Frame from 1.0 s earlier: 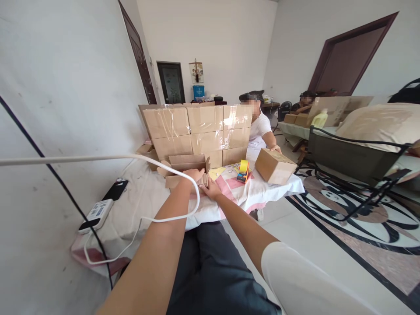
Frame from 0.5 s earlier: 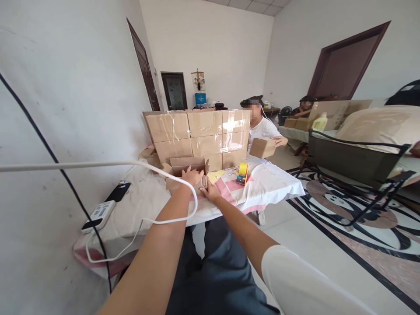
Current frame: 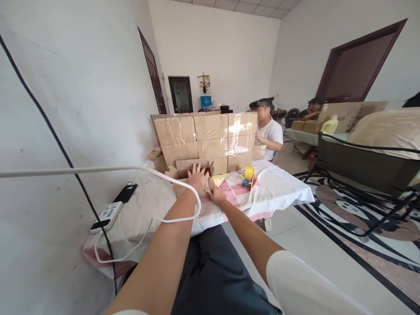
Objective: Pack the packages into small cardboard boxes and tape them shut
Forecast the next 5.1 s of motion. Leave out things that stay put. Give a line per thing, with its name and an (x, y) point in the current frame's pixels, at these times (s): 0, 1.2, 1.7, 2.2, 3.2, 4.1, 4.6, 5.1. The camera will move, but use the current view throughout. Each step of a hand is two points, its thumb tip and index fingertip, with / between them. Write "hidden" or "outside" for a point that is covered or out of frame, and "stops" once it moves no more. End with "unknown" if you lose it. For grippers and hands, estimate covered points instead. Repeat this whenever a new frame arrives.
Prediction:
left hand: (208, 172)/(205, 169) (201, 176)/(200, 168) (174, 169)/(174, 166) (178, 172)/(178, 172) (179, 175)/(179, 175) (179, 176)/(182, 181) stops
right hand: (206, 190)/(212, 179) (208, 191)/(211, 178) (208, 167)/(206, 166) (211, 169)/(207, 165) unknown

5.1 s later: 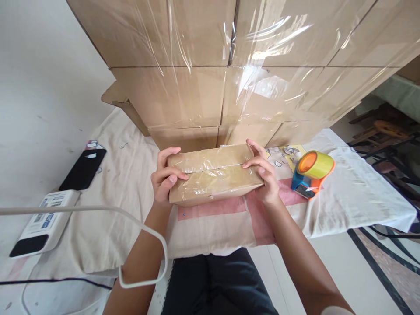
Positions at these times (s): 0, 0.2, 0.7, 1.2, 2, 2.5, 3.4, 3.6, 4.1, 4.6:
small cardboard box: (214, 176) (214, 175) (214, 176) (213, 176) (213, 175) (212, 176) (215, 178) (217, 178) (215, 193) (218, 194)
orange and blue tape dispenser with yellow tape: (312, 174) (312, 174) (312, 174) (312, 174) (312, 174) (312, 174) (312, 174) (312, 174) (307, 176) (275, 190)
left hand: (176, 176)/(186, 182) (176, 177)/(187, 181) (174, 178)/(181, 170) (179, 178)/(184, 178) (175, 174)/(190, 172) (173, 174)/(190, 172) (174, 178)/(184, 162) (177, 179)/(186, 167) (173, 182)/(183, 161) (193, 260)/(186, 255)
right hand: (258, 168)/(244, 170) (263, 167)/(243, 168) (266, 171)/(247, 168) (258, 170)/(242, 170) (256, 174)/(241, 168) (256, 174)/(241, 161) (263, 177)/(248, 158) (276, 173)/(270, 153) (310, 181)/(307, 170) (278, 200)/(277, 189)

